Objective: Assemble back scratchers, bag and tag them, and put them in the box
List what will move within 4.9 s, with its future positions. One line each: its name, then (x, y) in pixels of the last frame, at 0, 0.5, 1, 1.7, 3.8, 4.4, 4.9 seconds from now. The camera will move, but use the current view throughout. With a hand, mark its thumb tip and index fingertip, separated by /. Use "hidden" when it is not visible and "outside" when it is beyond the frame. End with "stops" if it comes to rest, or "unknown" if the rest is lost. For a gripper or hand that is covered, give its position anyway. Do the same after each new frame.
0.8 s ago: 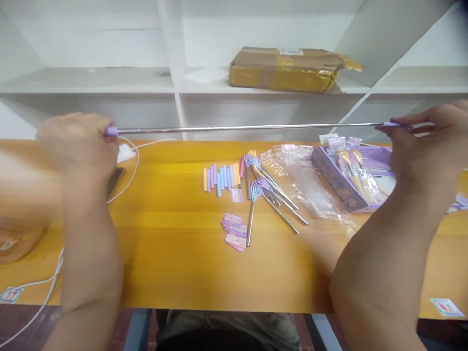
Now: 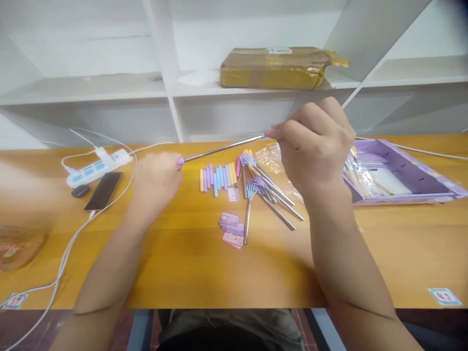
purple telescopic back scratcher: (222, 149) (214, 167) (221, 179) (206, 176) (221, 133) (218, 128) (211, 151)
left hand: (176, 165)/(177, 175) (183, 170)/(185, 181) (189, 181)/(190, 189) (181, 182)/(175, 193) (101, 144)/(105, 148) (86, 142)/(93, 151) (166, 156)/(169, 165)
right hand: (272, 127)/(267, 138) (256, 154)/(249, 176) (260, 175)/(255, 188) (242, 175)/(236, 188) (342, 132)/(336, 132) (343, 123)/(341, 119) (269, 147)/(262, 144)

